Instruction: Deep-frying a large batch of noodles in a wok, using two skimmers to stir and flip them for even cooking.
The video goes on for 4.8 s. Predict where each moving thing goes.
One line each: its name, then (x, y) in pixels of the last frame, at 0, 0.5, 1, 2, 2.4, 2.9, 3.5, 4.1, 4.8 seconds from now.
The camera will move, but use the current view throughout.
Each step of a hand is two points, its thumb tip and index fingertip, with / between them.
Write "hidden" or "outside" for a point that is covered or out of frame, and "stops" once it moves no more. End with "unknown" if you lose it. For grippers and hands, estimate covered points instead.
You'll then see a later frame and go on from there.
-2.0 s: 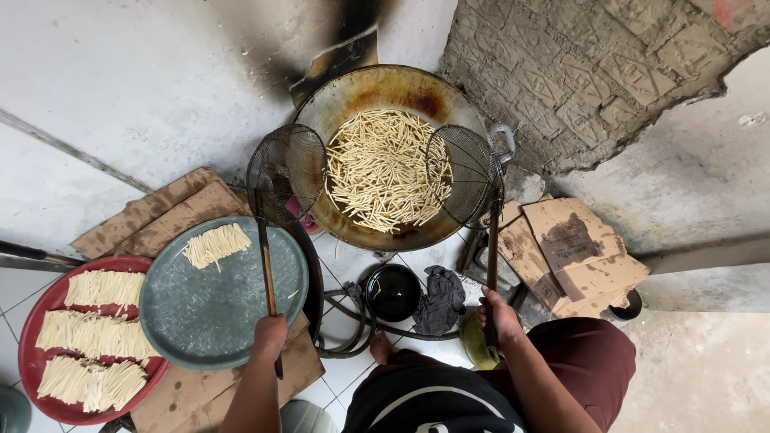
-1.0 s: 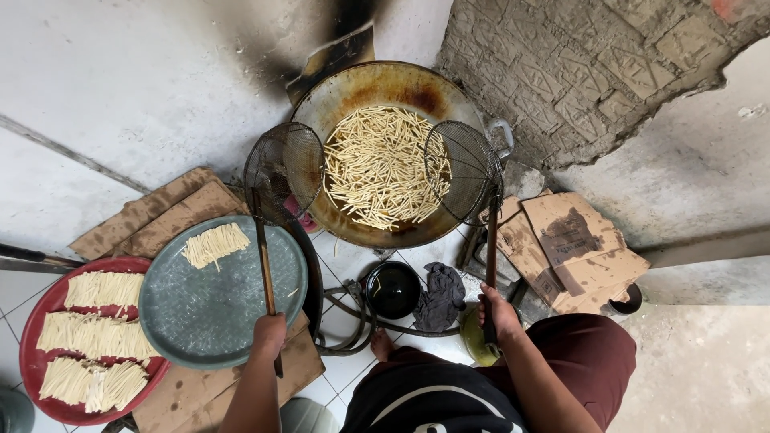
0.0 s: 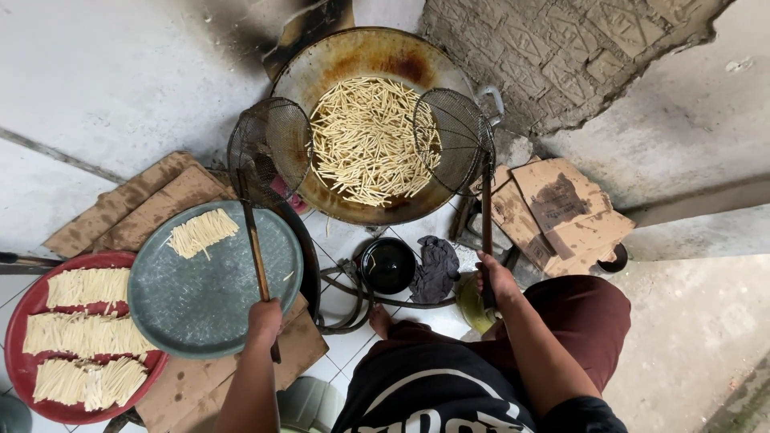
wire skimmer with brown wooden handle: (268, 152) (269, 151) (276, 143) (274, 129) (293, 109) (288, 125) (272, 127) (254, 131) (261, 136)
wire skimmer with reddish wooden handle: (454, 142) (455, 140) (449, 108) (409, 86) (423, 76) (440, 91) (364, 105) (339, 118) (343, 147)
batch of golden fried noodle sticks: (374, 141) (374, 141) (374, 141) (370, 134) (363, 139) (359, 137) (338, 135) (343, 151) (345, 161)
left hand: (274, 298)/(281, 312) (279, 296)/(287, 311) (296, 280)/(300, 298) (322, 281)/(333, 298) (332, 256)/(338, 268) (337, 266)/(343, 280) (306, 279)/(315, 293) (291, 276)/(302, 287) (298, 272)/(311, 284)
right hand: (479, 250)/(477, 266) (480, 250)/(477, 263) (474, 225)/(475, 225) (441, 176)/(441, 177) (468, 162)/(471, 155) (473, 167)/(470, 174) (377, 193)/(378, 197) (401, 224)/(403, 210) (416, 250)/(422, 247)

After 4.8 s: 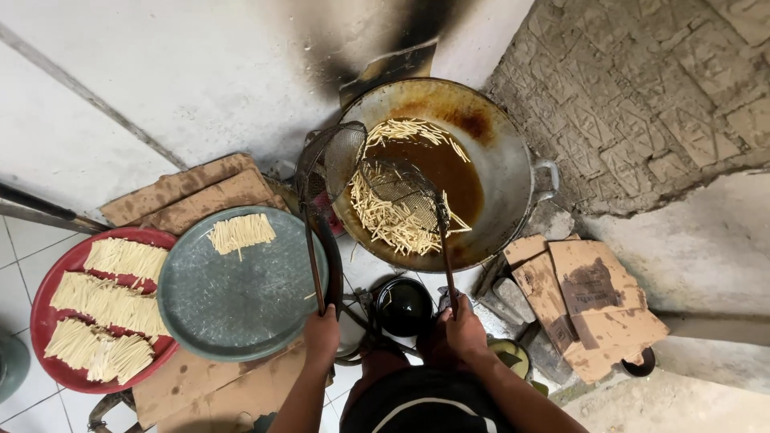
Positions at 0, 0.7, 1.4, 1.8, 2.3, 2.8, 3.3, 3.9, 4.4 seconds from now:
wire skimmer with brown wooden handle: (330, 167) (366, 162) (390, 159) (410, 127) (376, 117) (388, 147) (409, 127) (426, 108) (408, 97)
wire skimmer with reddish wooden handle: (401, 192) (425, 220) (471, 168) (510, 134) (498, 119) (476, 159) (469, 150) (465, 141) (485, 136)
batch of golden fried noodle sticks: (397, 204) (431, 187) (431, 176) (442, 175) (433, 171) (428, 174) (435, 175) (424, 183) (417, 178)
left hand: (330, 304)/(337, 318) (359, 284)/(359, 294) (400, 261)/(389, 272) (414, 241)/(403, 250) (371, 226)/(360, 234) (399, 246)/(391, 256) (406, 245)/(405, 252) (392, 261)/(384, 262) (375, 243)/(356, 238)
right hand: (448, 311)/(454, 309) (496, 334)/(492, 306) (524, 288)/(527, 264) (535, 248)/(541, 226) (520, 201)/(524, 188) (469, 248)/(468, 248) (487, 268)/(489, 251) (515, 282)/(520, 252) (518, 257)/(523, 233)

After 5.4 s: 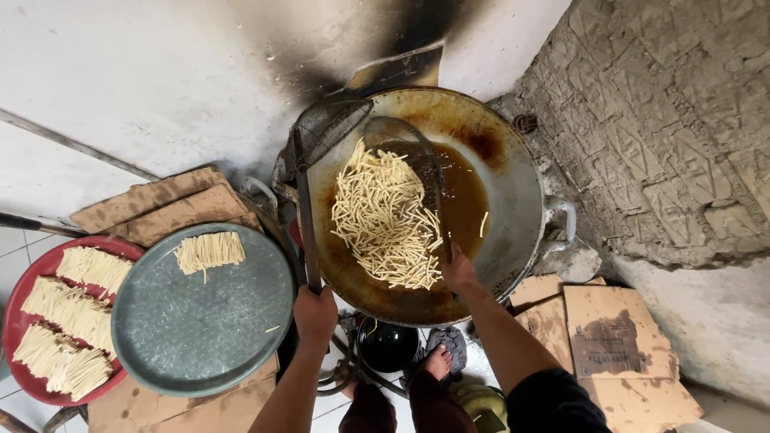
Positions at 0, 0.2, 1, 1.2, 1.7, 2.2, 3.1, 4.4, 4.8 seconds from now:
wire skimmer with brown wooden handle: (325, 132) (323, 134) (357, 171) (357, 166) (337, 182) (335, 193) (363, 159) (299, 161) (359, 187)
wire skimmer with reddish wooden handle: (403, 160) (391, 181) (417, 258) (416, 268) (410, 221) (434, 183) (425, 191) (442, 223) (440, 242)
batch of golden fried noodle sticks: (383, 216) (382, 231) (400, 234) (399, 236) (404, 237) (411, 230) (401, 242) stops
left hand: (323, 287)/(312, 287) (321, 281)/(312, 282) (335, 287)/(335, 295) (330, 294)/(329, 300) (315, 318)/(311, 324) (326, 322)/(326, 331) (311, 340)/(309, 335) (278, 342)/(266, 307) (298, 345)/(287, 320)
right hand: (446, 262)/(453, 243) (457, 297)/(461, 271) outside/(513, 388) outside/(500, 391) (468, 351)/(476, 318) (459, 320)/(474, 286) (455, 373)/(490, 336) outside/(477, 428) (464, 417)/(482, 405)

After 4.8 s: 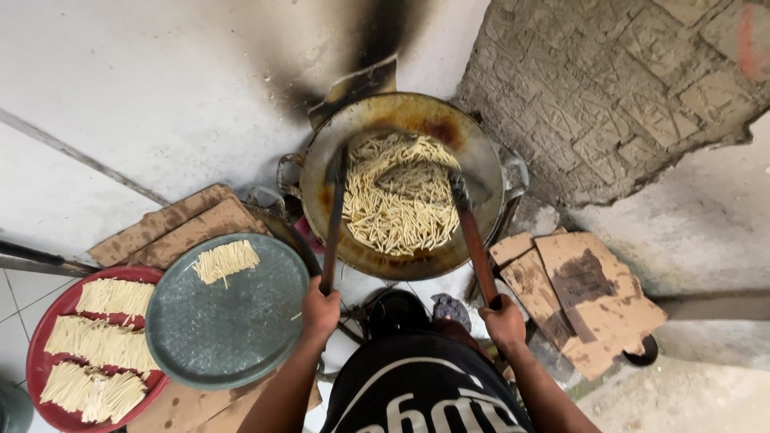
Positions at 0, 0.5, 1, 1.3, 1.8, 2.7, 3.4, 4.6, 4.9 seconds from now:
wire skimmer with brown wooden handle: (361, 154) (347, 177) (335, 189) (337, 188) (331, 185) (327, 186) (322, 185) (339, 192) (344, 195)
wire skimmer with reddish wooden handle: (431, 184) (454, 203) (461, 213) (463, 211) (455, 215) (461, 212) stops
left hand: (335, 288)/(320, 276) (320, 313)/(308, 301) (313, 319)/(298, 309) (312, 315)/(297, 306) (307, 314)/(305, 305) (303, 313)/(302, 305) (297, 319)/(296, 325) (304, 320)/(302, 327) (308, 317)/(304, 326)
right hand: (479, 309)/(490, 303) (505, 339)/(511, 323) (507, 351)/(502, 340) (506, 347)/(501, 336) (501, 344)/(497, 338) (501, 345)/(496, 338) (507, 341)/(501, 336) (508, 340)/(505, 339) (507, 336)/(507, 345)

